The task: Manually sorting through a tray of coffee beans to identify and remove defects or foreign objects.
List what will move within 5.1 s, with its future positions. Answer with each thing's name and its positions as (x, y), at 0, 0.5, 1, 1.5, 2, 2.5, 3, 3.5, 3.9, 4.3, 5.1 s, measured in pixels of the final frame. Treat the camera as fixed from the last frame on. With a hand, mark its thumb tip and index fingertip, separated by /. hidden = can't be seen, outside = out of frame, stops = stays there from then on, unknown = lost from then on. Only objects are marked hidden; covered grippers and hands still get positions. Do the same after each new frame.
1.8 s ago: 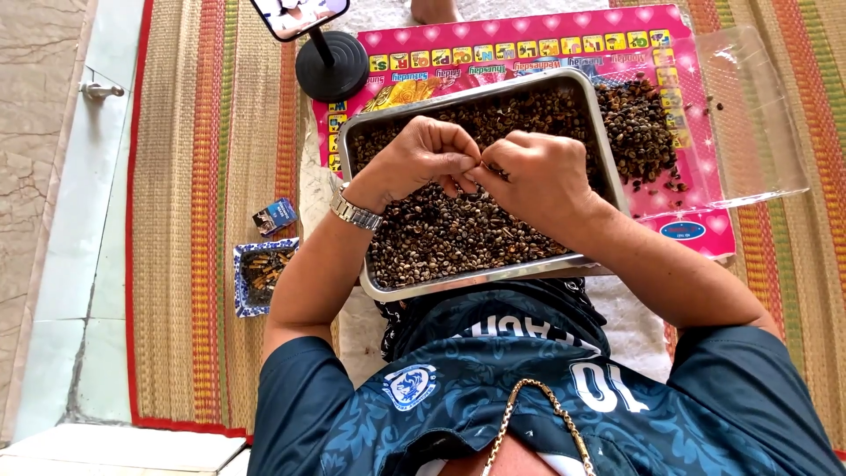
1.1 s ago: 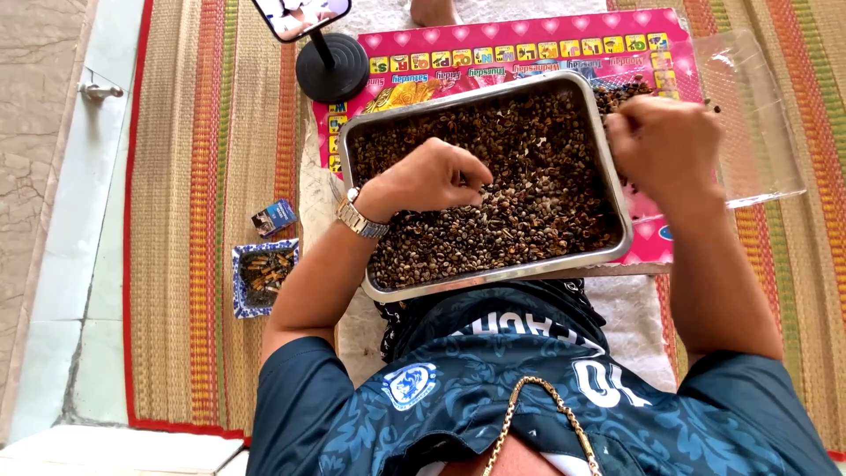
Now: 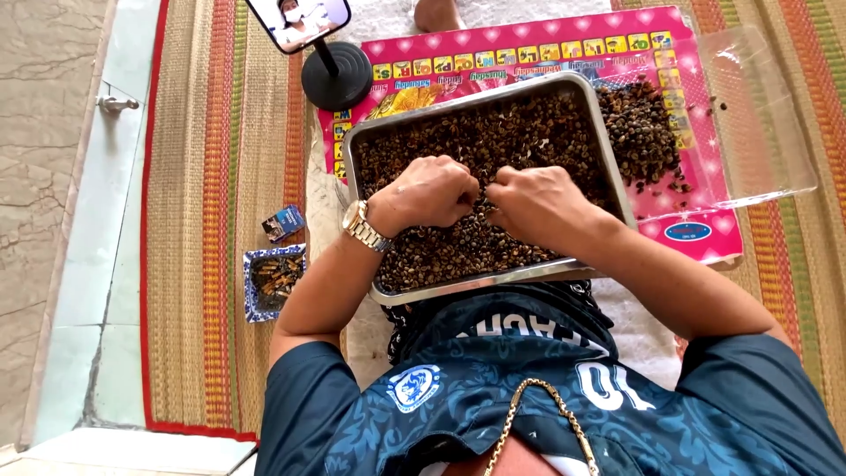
left hand: (464, 205)/(466, 208) (464, 217)/(463, 209) (451, 216)/(456, 209) (476, 180)/(475, 187) (483, 171)/(484, 169) (486, 182)/(489, 178) (462, 207)/(463, 199) (460, 199)/(457, 206) stops
right hand: (496, 211)/(495, 198) (498, 209)/(487, 210) (594, 137)/(588, 135) (506, 173)/(509, 168) (484, 175)/(491, 169) (499, 182)/(495, 185) (631, 152)/(643, 156) (492, 224)/(497, 199) (507, 199)/(497, 201) (630, 125)/(623, 128) (487, 225)/(480, 222)

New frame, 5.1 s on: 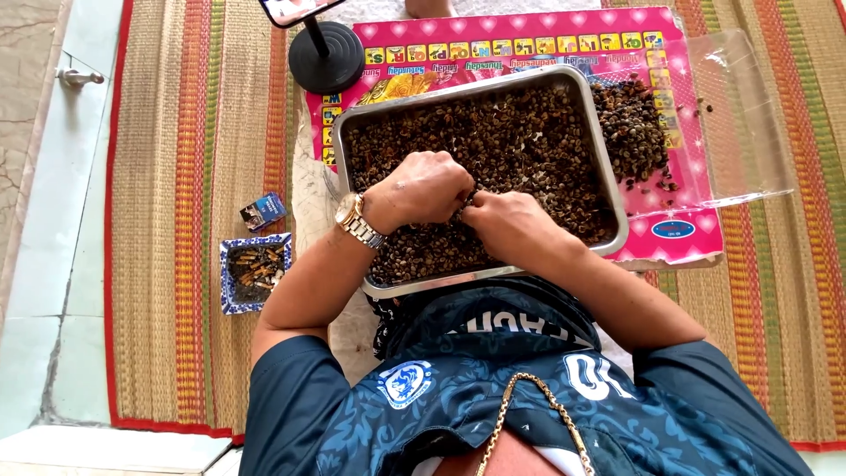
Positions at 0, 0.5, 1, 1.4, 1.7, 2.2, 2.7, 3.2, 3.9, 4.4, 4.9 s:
left hand: (455, 199)/(453, 204) (458, 202)/(463, 195) (456, 207)/(457, 203) (458, 204)/(454, 205) (460, 205)/(457, 202) (452, 204)/(458, 200) (455, 208)/(460, 200) (454, 215)/(455, 205) (462, 227)/(464, 212) (454, 218)/(456, 217) (467, 218)/(469, 209)
right hand: (478, 222)/(471, 219) (557, 156)/(560, 164) (521, 193)/(516, 172) (484, 217)/(478, 209) (487, 210)/(484, 210) (608, 140)/(623, 114) (486, 230)/(484, 204) (495, 199)/(493, 206) (483, 247)/(484, 214) (482, 221)/(486, 220) (493, 213)/(499, 217)

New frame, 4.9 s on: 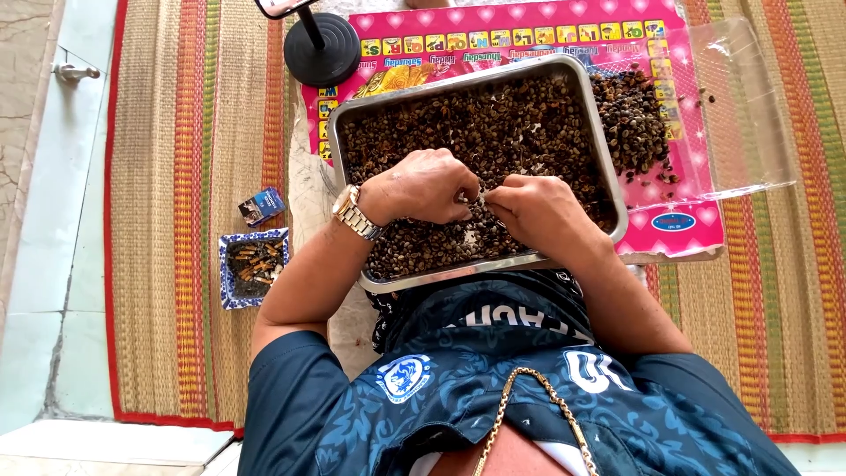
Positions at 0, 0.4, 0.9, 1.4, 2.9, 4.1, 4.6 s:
left hand: (467, 212)/(469, 203) (456, 220)/(466, 204) (454, 221)/(461, 214) (453, 215)/(456, 214) (453, 174)/(455, 176) (248, 275)/(247, 272) (281, 265)/(281, 269)
right hand: (493, 207)/(499, 211) (597, 127)/(591, 141) (497, 226)/(499, 202) (481, 211)/(477, 214) (489, 188)/(493, 188) (487, 202)/(483, 185) (490, 205)/(485, 188)

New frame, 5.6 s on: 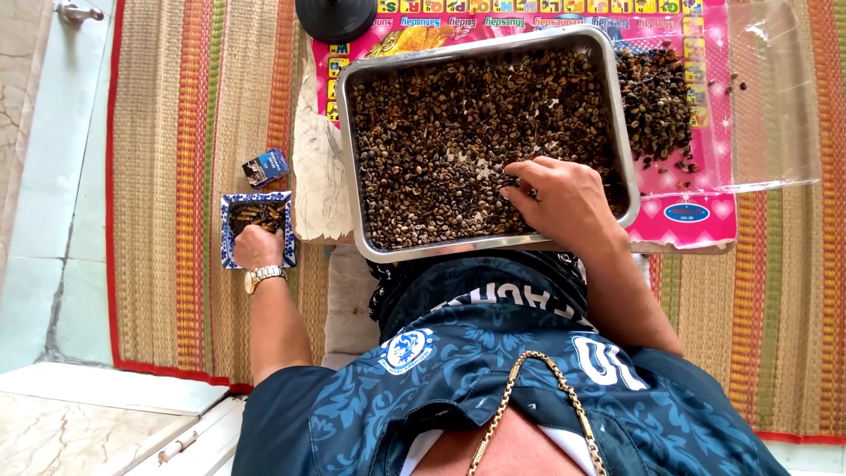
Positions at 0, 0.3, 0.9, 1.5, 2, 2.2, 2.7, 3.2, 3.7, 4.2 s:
crumpled white tissue: (279, 234) (279, 237) (242, 214) (246, 212) (249, 210) (217, 194) (97, 98) (157, 150) (226, 201) (264, 230)
left hand: (277, 236)/(268, 241) (266, 236)/(266, 237) (234, 221)/(231, 215) (250, 230)/(259, 226) (249, 215)/(241, 211) (216, 197)/(202, 199) (93, 105)/(64, 116) (147, 141)/(152, 155) (267, 223)/(269, 223) (251, 230)/(260, 227)

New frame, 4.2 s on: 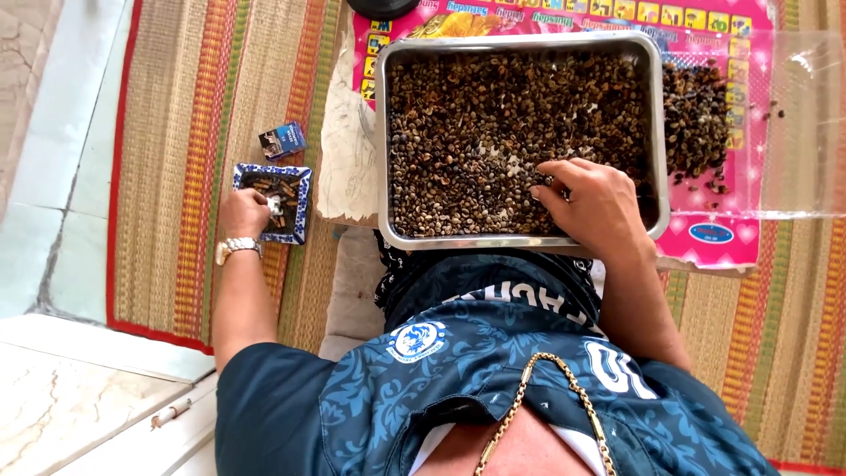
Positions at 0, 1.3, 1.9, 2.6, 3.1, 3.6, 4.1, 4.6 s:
crumpled white tissue: (274, 206) hidden (234, 172) hidden hidden hidden (287, 212) (287, 212)
left hand: (260, 205)/(268, 203) (252, 203)/(253, 211) (226, 178)/(222, 168) (256, 194)/(257, 202) (256, 205)/(260, 212) (248, 212)/(253, 220) (405, 176)/(411, 165) (477, 177)/(480, 184)
right hand: (537, 193)/(538, 171) (543, 188)/(542, 169) (544, 186)/(549, 162) (544, 185)/(543, 167) (544, 187)/(542, 167) (546, 182)/(547, 164) (523, 198)/(533, 183) (524, 192)/(528, 190)

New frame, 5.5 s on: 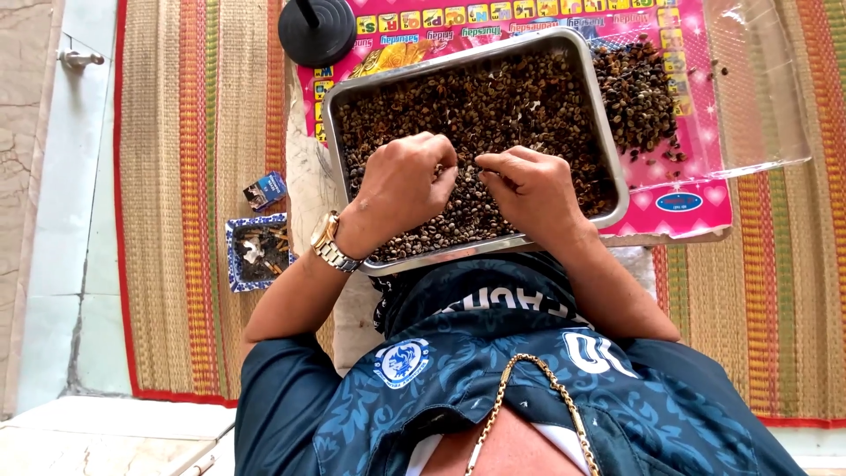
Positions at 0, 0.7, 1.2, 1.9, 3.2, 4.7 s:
left hand: (449, 169)/(444, 172) (468, 164)/(473, 166) (524, 287)/(528, 254) (569, 242)/(588, 229) (432, 184)/(431, 194) (245, 234)/(237, 227)
right hand: (486, 174)/(475, 163) (479, 165)/(473, 153) (485, 205)/(475, 182) (502, 214)/(484, 192) (479, 199)/(478, 191) (481, 202)/(479, 170)

